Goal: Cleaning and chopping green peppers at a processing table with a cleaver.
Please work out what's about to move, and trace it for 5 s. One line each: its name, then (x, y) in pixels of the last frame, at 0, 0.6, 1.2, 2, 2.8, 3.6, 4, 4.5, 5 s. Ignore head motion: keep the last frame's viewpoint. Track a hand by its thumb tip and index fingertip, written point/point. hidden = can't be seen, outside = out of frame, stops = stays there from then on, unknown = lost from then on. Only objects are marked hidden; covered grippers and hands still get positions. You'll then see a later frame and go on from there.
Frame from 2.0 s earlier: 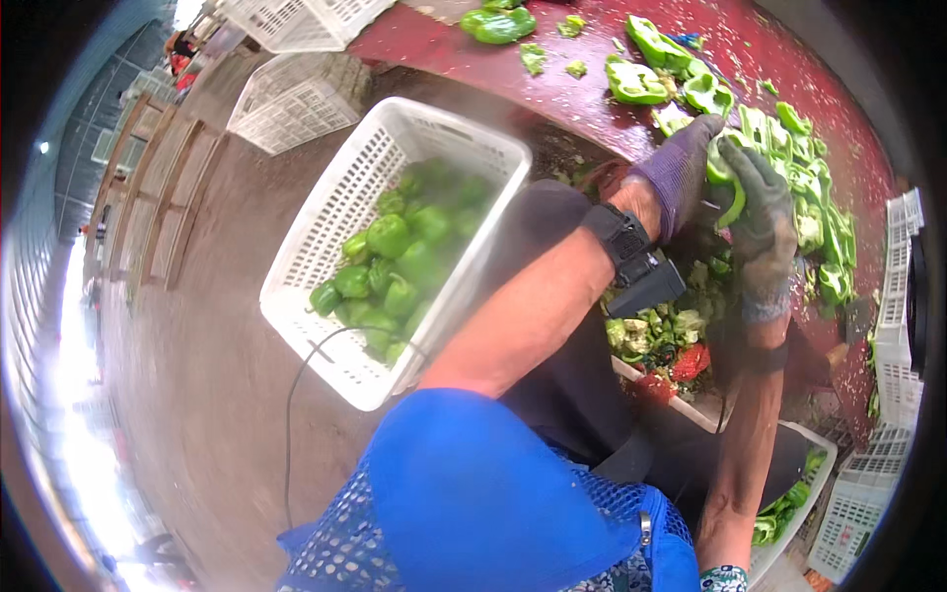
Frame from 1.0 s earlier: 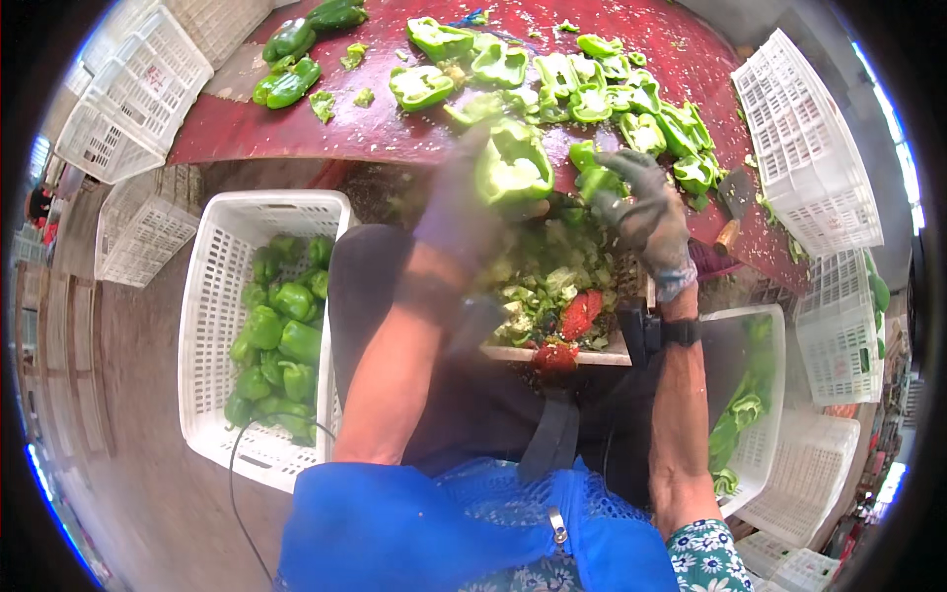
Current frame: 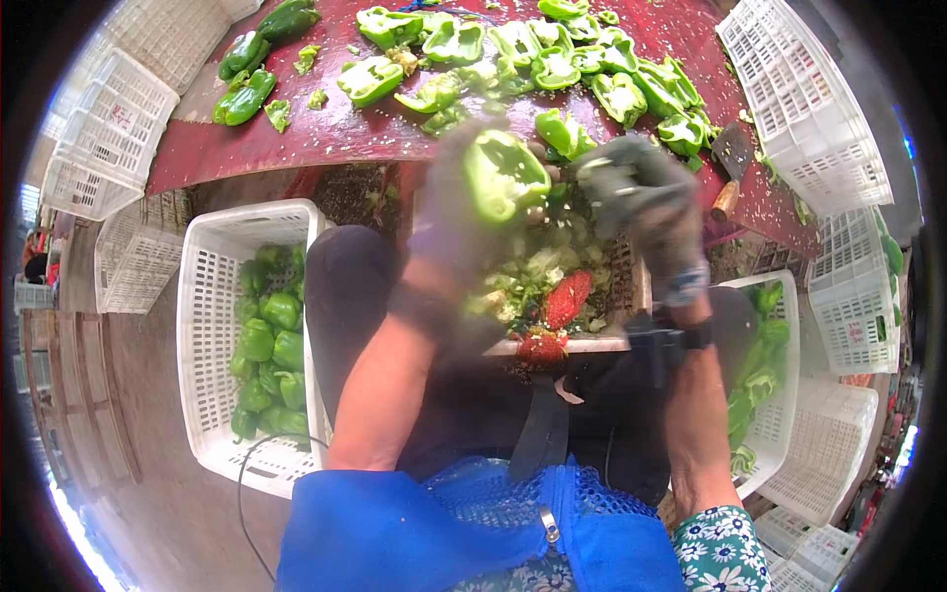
large green pepper half: (505, 175) (517, 176) (541, 180) (637, 118) (796, 320) hidden hidden hidden hidden
lobed green pepper half: (564, 135) (564, 135) (564, 135) (564, 135) (579, 146) (571, 142) (556, 191) (546, 200) (540, 225)
left hand: (484, 118)/(517, 122) (505, 126)/(539, 121) (547, 167)/(561, 140) (519, 133)/(524, 98) (556, 106)/(535, 109) (544, 110)/(562, 103) (564, 156)/(579, 143) (538, 174)/(557, 156) (552, 179)/(571, 174)
right hand: (592, 186)/(585, 169) (566, 201)/(556, 184) (549, 241)/(544, 219) (625, 172)/(621, 118) (809, 309)/(801, 281) (573, 184)/(585, 132) (551, 230)/(549, 194) (522, 231)/(526, 196) (540, 247)/(535, 222)

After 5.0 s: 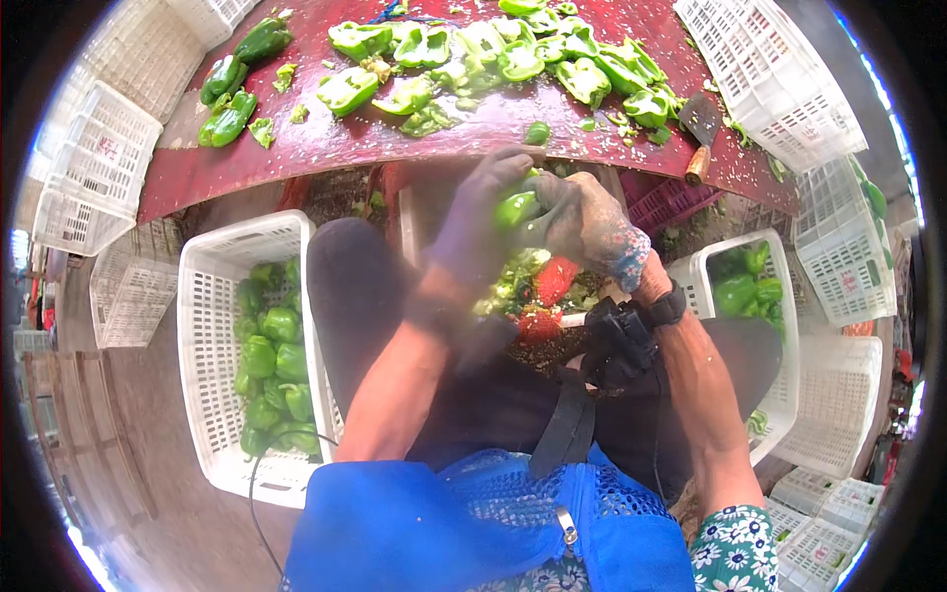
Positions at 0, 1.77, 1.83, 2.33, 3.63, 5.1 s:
lobed green pepper half: (516, 203) (532, 158) (551, 139) (533, 164) (606, 145) (502, 177)
left hand: (521, 158)/(540, 153) (464, 140)/(500, 116) (449, 141)/(484, 115) (493, 151)/(531, 139) (591, 120)/(606, 131) (478, 136)/(511, 118)
right hand: (521, 226)/(514, 204) (540, 161)/(534, 138) (570, 171)/(562, 125) (585, 205)/(583, 154) (608, 177)/(612, 129) (566, 188)/(566, 167)

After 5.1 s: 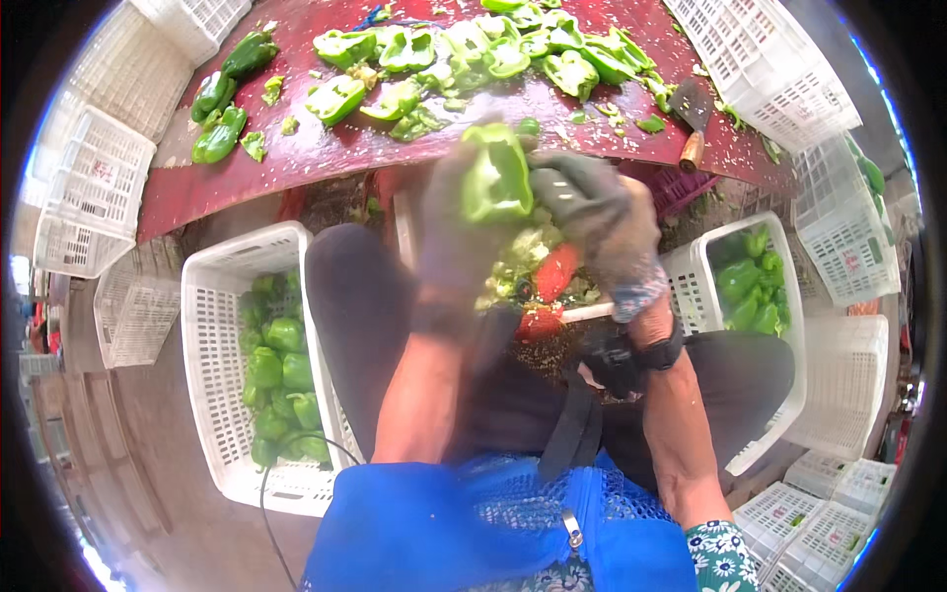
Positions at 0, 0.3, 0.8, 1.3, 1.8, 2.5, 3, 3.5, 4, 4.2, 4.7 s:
lobed green pepper half: (496, 175) (520, 158) (528, 159) hidden hidden hidden hidden hidden hidden hidden hidden
hollow green pepper half: (336, 99) (336, 99) (336, 99) (345, 99) (315, 108) (384, 156) (433, 142) (480, 191) (515, 216) (488, 198) (500, 186)
long green pepper half: (391, 101) (391, 101) (391, 101) (391, 101) (391, 101) (481, 71) (503, 87) stops
left hand: (469, 135)/(502, 115) (509, 151)/(544, 142) (540, 182)/(511, 142) (341, 93)/(321, 90) (320, 109)/(330, 103) (377, 138)/(387, 135) (414, 125)/(440, 120) (457, 144)/(492, 150) (499, 173)/(510, 174) (501, 208)/(480, 166) (509, 182)/(498, 146)
right hand: (561, 182)/(559, 161) (513, 203)/(517, 192) (536, 192)/(544, 144) (807, 283)/(798, 265) (460, 122)/(444, 95) (525, 79)/(509, 80) (484, 159)/(470, 112) (489, 215)/(469, 170) (518, 207)/(509, 194) (558, 168)/(541, 172) (518, 212)/(507, 170)

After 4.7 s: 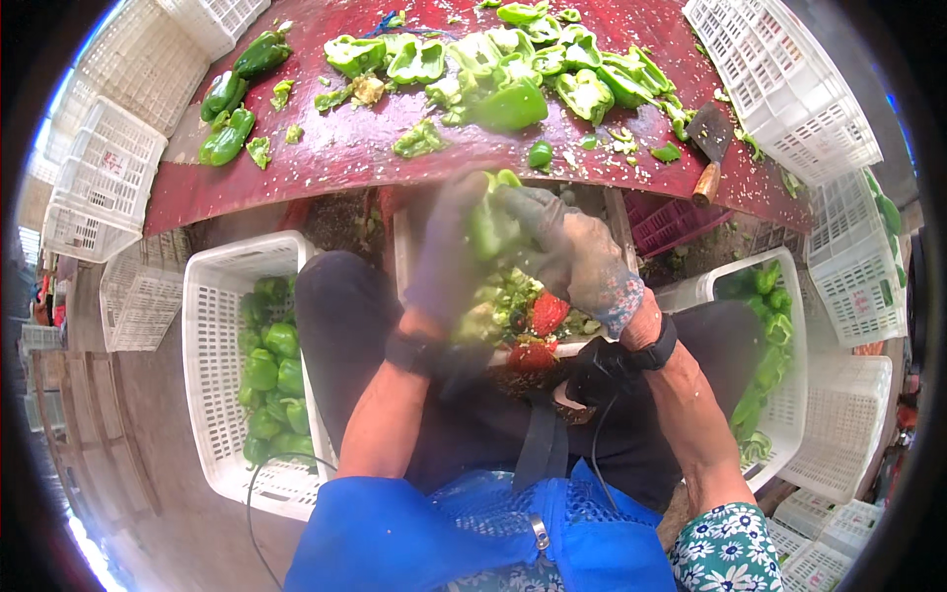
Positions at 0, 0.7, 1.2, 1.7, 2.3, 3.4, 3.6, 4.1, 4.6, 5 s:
hollow green pepper half: (496, 216) (510, 247) (500, 249) (509, 238) (517, 236) (526, 286) (518, 287) (472, 313) (646, 428) (539, 308)
left hand: (505, 212)/(496, 172) (507, 207)/(524, 203) (513, 226)/(512, 193) (506, 196)/(525, 178) (530, 207)/(541, 195) (524, 221)/(532, 219) (498, 199)/(530, 208) (434, 169)/(478, 152) (625, 184)/(615, 128) (447, 152)/(492, 120)
right hand: (513, 245)/(503, 200) (506, 269)/(508, 242) (505, 274)/(511, 251) (532, 238)/(526, 227) (540, 281)/(530, 264) (559, 255)/(546, 224) (542, 229)/(558, 209) (646, 191)/(648, 155) (631, 184)/(624, 151) (686, 194)/(661, 165)

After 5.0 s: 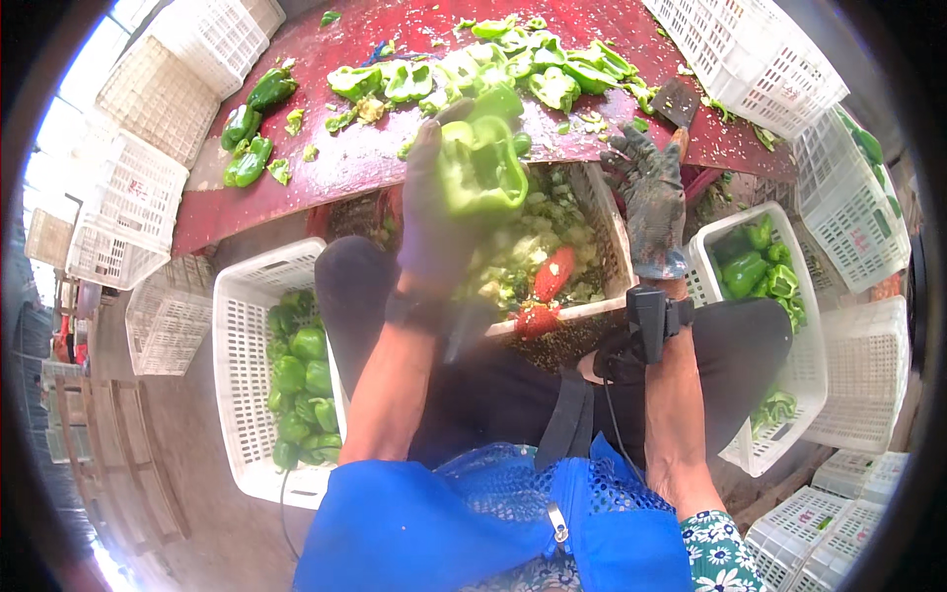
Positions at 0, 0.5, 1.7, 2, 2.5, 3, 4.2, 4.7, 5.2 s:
green pepper half with pale core: (553, 87) (553, 87) (506, 127) (497, 180) (472, 177) (497, 192) (492, 191) (464, 182) (494, 167)
small torn green pepper piece: hidden hidden hidden hidden hidden hidden (550, 197) (575, 198) hidden
left hand: (436, 127)/(469, 105) (623, 192)/(618, 165) (487, 99)/(513, 100) (473, 139)/(499, 151) (446, 152)/(479, 153) (513, 172)/(499, 155) (469, 158)/(504, 158) (492, 185)/(502, 171) (462, 149)/(514, 149)
right hand: (651, 148)/(627, 129) (588, 210)/(591, 194) (542, 151)/(541, 115) (522, 201)/(494, 153) (586, 128)/(581, 117) (504, 204)/(497, 174) (557, 167)/(553, 169) (591, 166)/(583, 162) (494, 193)/(512, 187)

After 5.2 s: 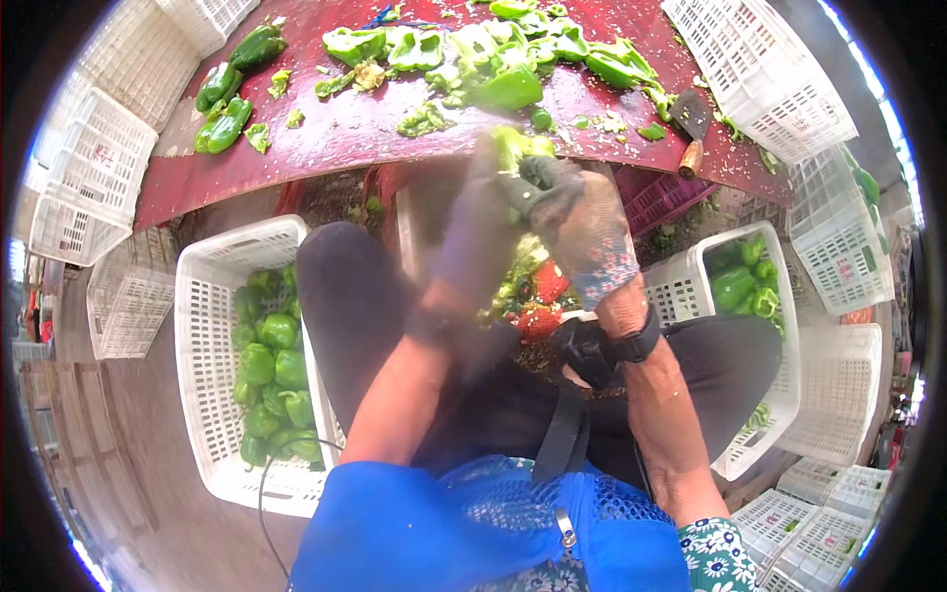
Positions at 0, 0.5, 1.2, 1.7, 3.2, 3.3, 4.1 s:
long green pepper half: (506, 90) (506, 90) (506, 90) (523, 81) (487, 153) (485, 158) (497, 170)
green pepper half with pale core: (516, 160) (508, 180) (533, 191) (750, 282) hidden hidden hidden
left hand: (486, 134)/(541, 142) (473, 141)/(527, 149) (510, 151)/(550, 159) (531, 103)/(513, 80) (478, 130)/(490, 126) (477, 132)/(491, 129) (499, 153)/(497, 136)
right hand: (510, 188)/(527, 182) (565, 187)/(561, 163) (577, 209)/(578, 170) (759, 254)/(770, 230) (522, 189)/(500, 139) (520, 192)/(497, 143) (510, 191)/(500, 151)

